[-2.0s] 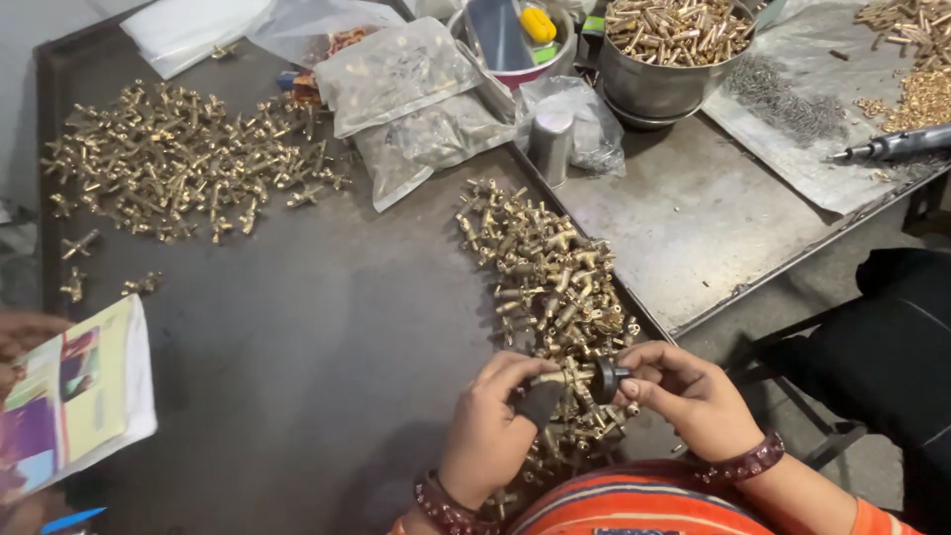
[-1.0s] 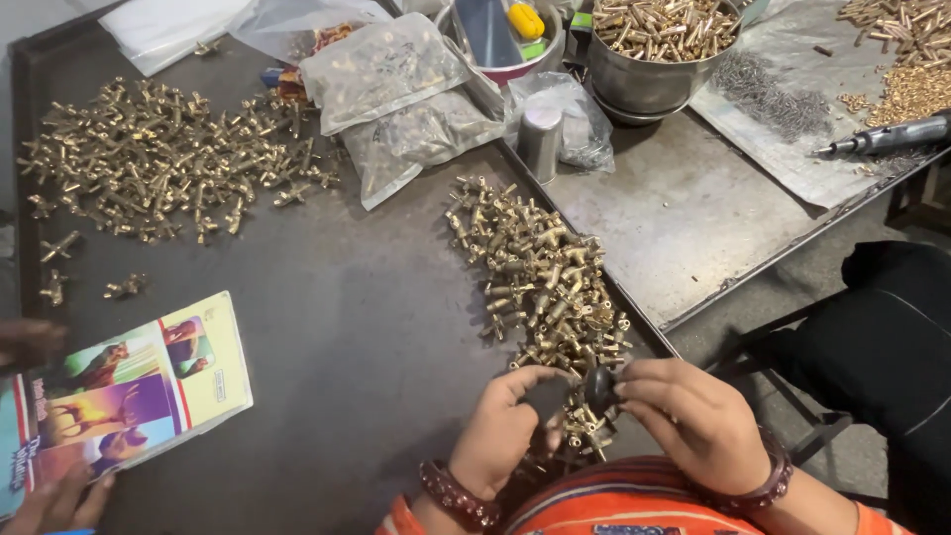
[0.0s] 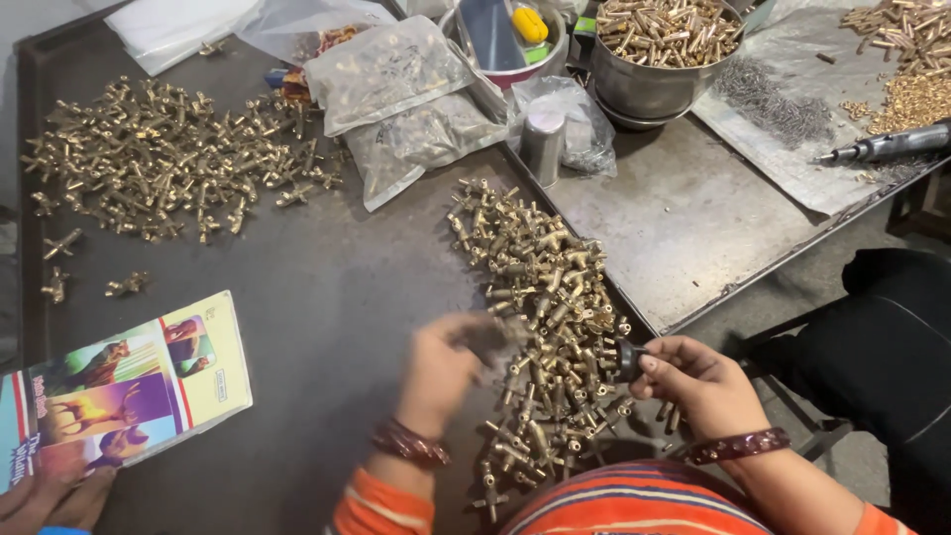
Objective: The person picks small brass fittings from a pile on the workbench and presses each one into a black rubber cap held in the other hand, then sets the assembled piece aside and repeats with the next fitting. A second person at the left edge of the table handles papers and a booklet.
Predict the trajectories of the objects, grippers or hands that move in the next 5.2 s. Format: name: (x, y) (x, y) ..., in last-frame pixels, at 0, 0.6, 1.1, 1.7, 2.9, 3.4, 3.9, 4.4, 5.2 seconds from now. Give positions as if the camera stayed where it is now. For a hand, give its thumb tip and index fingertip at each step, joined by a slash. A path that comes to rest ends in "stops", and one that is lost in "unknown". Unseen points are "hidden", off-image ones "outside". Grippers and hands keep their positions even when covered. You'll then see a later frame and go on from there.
round black cap tool with stem: (630, 361) (618, 374) (611, 377) (606, 376) (629, 351) (617, 361) (609, 383) (604, 384) (603, 399)
flat dark holding tool: (483, 337) (503, 323) (539, 380) (556, 403) (517, 377) (490, 359) (484, 367) (547, 405) (554, 424)
brass valve fitting: hidden hidden hidden hidden hidden hidden (485, 357) (566, 382) (571, 400)
left hand: (471, 359)/(494, 316) (503, 340)/(504, 321) (541, 382)/(559, 362) (553, 407)/(580, 362) (513, 394)/(538, 358) (493, 372)/(495, 350) (483, 372)/(471, 369) (548, 415)/(568, 377) (550, 422)/(566, 385)
right hand: (651, 360)/(644, 353) (639, 375)/(633, 365) (632, 386)/(626, 366) (630, 384)/(622, 363) (651, 355)/(640, 344) (640, 365)/(632, 353) (629, 385)/(622, 371) (624, 395)/(614, 378) (625, 400)/(614, 383)

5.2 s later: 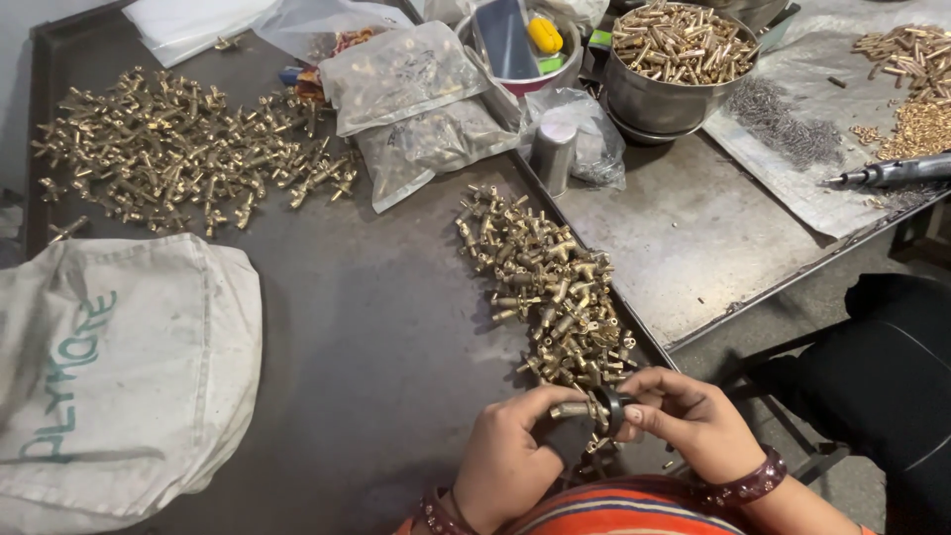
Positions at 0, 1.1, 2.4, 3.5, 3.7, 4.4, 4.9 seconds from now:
round black cap tool with stem: (612, 410) (618, 394) (621, 394) (626, 394) (627, 398) (607, 399) (606, 399)
flat dark holding tool: (566, 434) (551, 421) (556, 427) (561, 424) (568, 429) (558, 413) (552, 411)
brass valve fitting: (581, 410) (582, 402) (585, 406) (579, 397) (586, 400) (581, 390) (578, 393)
left hand: (562, 431)/(580, 395) (549, 434)/(576, 395) (564, 429)/(580, 398) (575, 416)/(581, 389) (583, 420)/(587, 391) (559, 421)/(585, 388) (555, 415)/(576, 384)
right hand: (635, 411)/(624, 394) (639, 407)/(633, 383) (644, 403)/(636, 381) (654, 396)/(642, 379) (652, 400)/(639, 382) (637, 421)/(633, 402) (632, 412)/(630, 394)

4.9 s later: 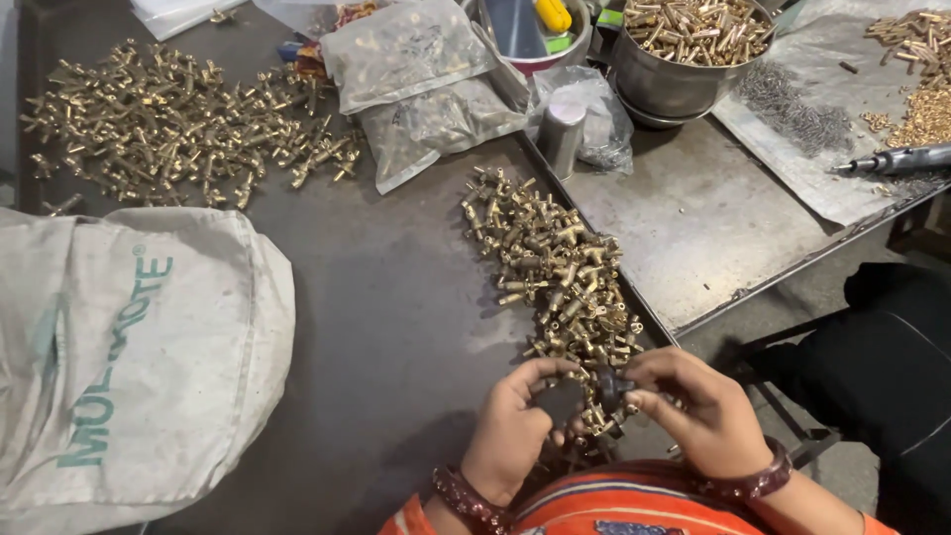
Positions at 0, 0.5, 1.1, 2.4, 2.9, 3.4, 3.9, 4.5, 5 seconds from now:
round black cap tool with stem: (611, 388) (639, 364) (628, 379) (617, 396) (619, 386) stops
flat dark holding tool: (557, 400) (416, 292) (502, 322) (554, 395) (552, 398) (498, 360) (550, 388) (545, 403) (558, 396)
brass valve fitting: (582, 382) (421, 244) hidden hidden hidden hidden hidden hidden hidden
brass valve fitting: hidden hidden (515, 300) (586, 389) (585, 378) hidden hidden hidden hidden
brass valve fitting: hidden hidden hidden (499, 363) (499, 363) (499, 363) (576, 366) (590, 389) (594, 393)
left hand: (560, 403)/(581, 373) (418, 299)/(410, 256) (494, 330)/(497, 303) (561, 398)/(584, 384) (564, 392)/(575, 358) (482, 364)/(504, 335) (555, 379)/(556, 360) (554, 380)/(560, 377) (562, 402)/(581, 379)
right hand: (637, 401)/(635, 383) (661, 369)/(652, 358) (654, 381)/(645, 364) (649, 419)/(645, 403) (640, 394)/(635, 382) (644, 396)/(636, 379) stops

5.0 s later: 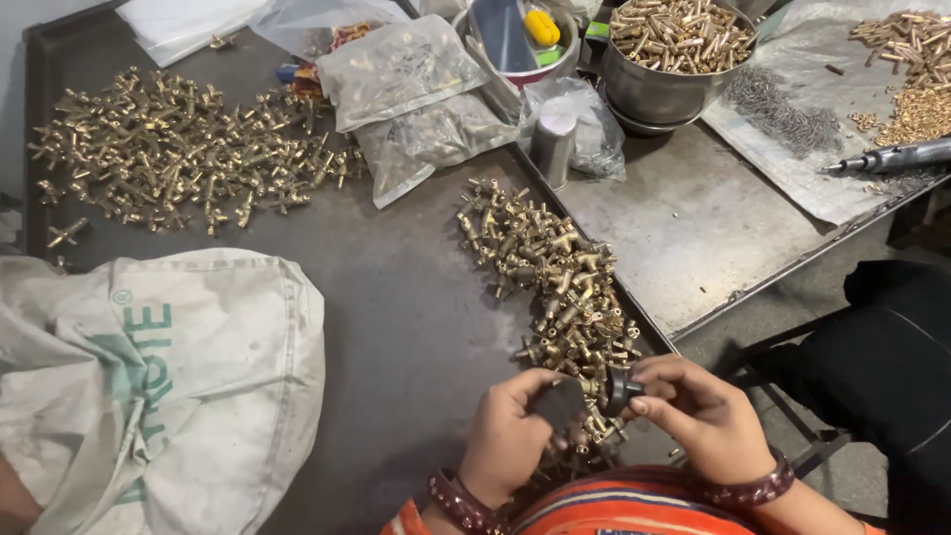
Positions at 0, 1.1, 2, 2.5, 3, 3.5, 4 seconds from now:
round black cap tool with stem: (618, 391) (632, 378) (620, 393) (619, 392) (617, 389) (606, 390) (627, 376)
flat dark holding tool: (557, 403) (385, 283) (471, 347) (557, 409) (566, 407) (558, 396) (549, 391)
brass valve fitting: (590, 398) (392, 231) (281, 212) stops
brass valve fitting: hidden hidden (484, 342) (586, 387) (587, 383) stops
left hand: (561, 409)/(580, 385) (397, 289)/(420, 280) (491, 362)/(484, 342) (564, 409)/(574, 370) (571, 405)/(581, 379) (553, 409)/(577, 383) (556, 386)/(567, 360)
right hand: (643, 407)/(640, 385) (653, 382)/(644, 368) (643, 396)/(633, 381) (645, 397)/(633, 384) (643, 402)/(636, 376) (636, 410)/(634, 386) (649, 382)/(639, 364)

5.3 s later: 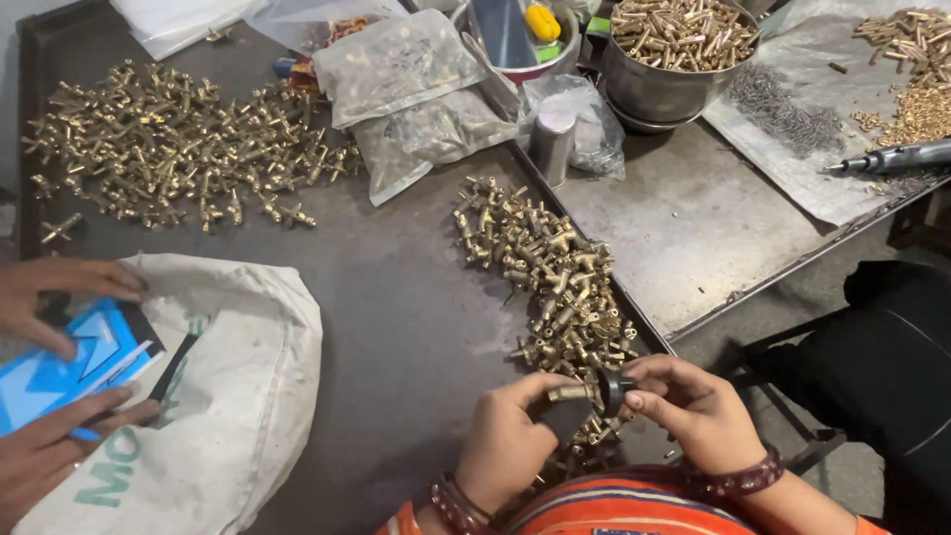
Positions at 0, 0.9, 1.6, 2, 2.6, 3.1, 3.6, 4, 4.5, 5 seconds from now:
round black cap tool with stem: (612, 391) (608, 394) (619, 384) (617, 387) (622, 380) (621, 388) (622, 387) (619, 388) (632, 369) (625, 376)
flat dark holding tool: (563, 413) (559, 405) (521, 375) (504, 361) (549, 393) (570, 412) (560, 390) (562, 401) (515, 372) (557, 369)
brass valve fitting: hidden hidden hidden (508, 351) (580, 370) (590, 387) (594, 378) (594, 382) (555, 363) hidden
left hand: (554, 415)/(576, 376) (566, 398)/(578, 371) (520, 362)/(526, 318) (508, 364)/(514, 343) (558, 388)/(566, 356) (578, 401)/(581, 372) (559, 397)/(587, 371) (565, 405)/(588, 380) (519, 381)/(534, 347) (549, 373)/(544, 345)
right hand: (637, 399)/(629, 378) (633, 398)/(625, 383) (640, 392)/(634, 376) (640, 394)/(632, 378) (646, 386)/(637, 372) (643, 396)/(633, 379) (653, 409)/(651, 394) (642, 399)/(637, 376) (652, 374)/(645, 362) (647, 380)/(640, 371)

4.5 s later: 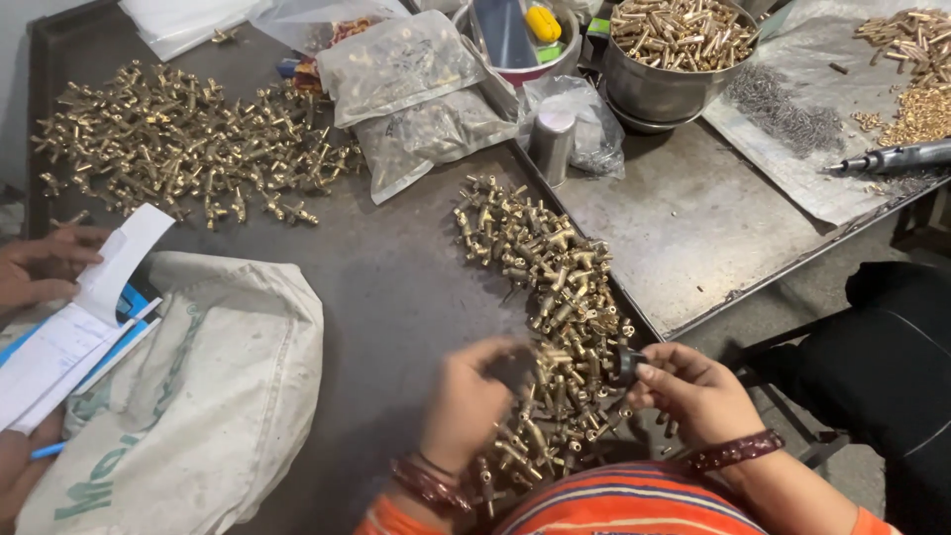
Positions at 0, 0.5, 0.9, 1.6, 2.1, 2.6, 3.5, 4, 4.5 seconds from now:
round black cap tool with stem: (629, 366) (621, 373) (619, 368) (613, 378) (614, 379) (602, 387) (621, 372) (617, 379) (613, 384)
flat dark holding tool: (510, 367) (553, 365) (543, 378) (539, 377) (564, 397) (547, 385) (524, 372) (496, 367) (561, 416)
brass valve fitting: hidden hidden hidden hidden hidden hidden hidden (511, 349) (573, 390)
left hand: (514, 375)/(529, 342) (545, 368)/(541, 340) (548, 375)/(563, 354) (545, 379)/(562, 353) (567, 390)/(574, 373) (553, 384)/(572, 387) (527, 376)/(539, 336) (488, 381)/(507, 341) (549, 423)/(579, 373)
right hand: (648, 370)/(642, 358) (643, 376)/(636, 368) (642, 376)/(636, 360) (636, 391)/(633, 373) (638, 394)/(634, 369) (634, 404)/(634, 384) (644, 376)/(639, 362) (643, 382)/(638, 367) (636, 393)/(623, 367)

